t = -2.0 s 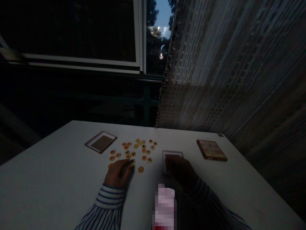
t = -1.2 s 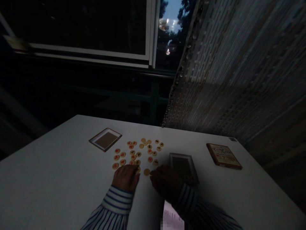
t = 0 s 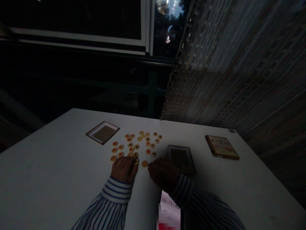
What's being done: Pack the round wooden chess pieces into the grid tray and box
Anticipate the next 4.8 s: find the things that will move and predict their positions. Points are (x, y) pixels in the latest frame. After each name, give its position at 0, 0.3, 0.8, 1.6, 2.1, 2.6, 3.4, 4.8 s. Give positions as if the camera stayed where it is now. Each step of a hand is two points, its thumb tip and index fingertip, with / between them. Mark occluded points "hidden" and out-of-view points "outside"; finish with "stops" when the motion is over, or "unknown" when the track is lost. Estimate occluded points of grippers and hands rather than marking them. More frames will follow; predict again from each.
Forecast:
round wooden chess piece: (136, 162) (136, 161) (137, 161) (151, 159) (163, 154) (171, 151) hidden (172, 155)
left hand: (136, 164)/(136, 158) (137, 164)/(137, 157) (137, 164)/(137, 156) (151, 162)/(150, 153) (164, 158)/(163, 148) (170, 154)/(170, 146) (173, 160)/(174, 153) (172, 156)/(170, 155)
right hand: (151, 169)/(150, 170) (151, 169)/(151, 171) (151, 168)/(151, 170) (172, 157)/(168, 157) (179, 152)/(177, 153) (184, 152)/(182, 152) (176, 156)/(174, 156) (174, 161)/(172, 155)

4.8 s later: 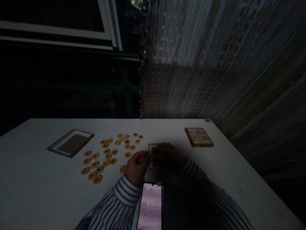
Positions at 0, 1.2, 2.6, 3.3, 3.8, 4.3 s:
right hand: (153, 160)/(151, 154) (160, 164)/(161, 163) stops

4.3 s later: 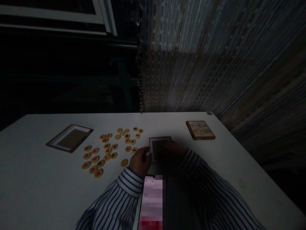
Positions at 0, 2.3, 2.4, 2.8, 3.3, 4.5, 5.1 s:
left hand: (149, 154)/(149, 148) (157, 161)/(160, 155) (157, 161)/(160, 155) (157, 160)/(160, 154) (157, 160)/(160, 155) (150, 155)/(152, 148) (149, 156)/(152, 148)

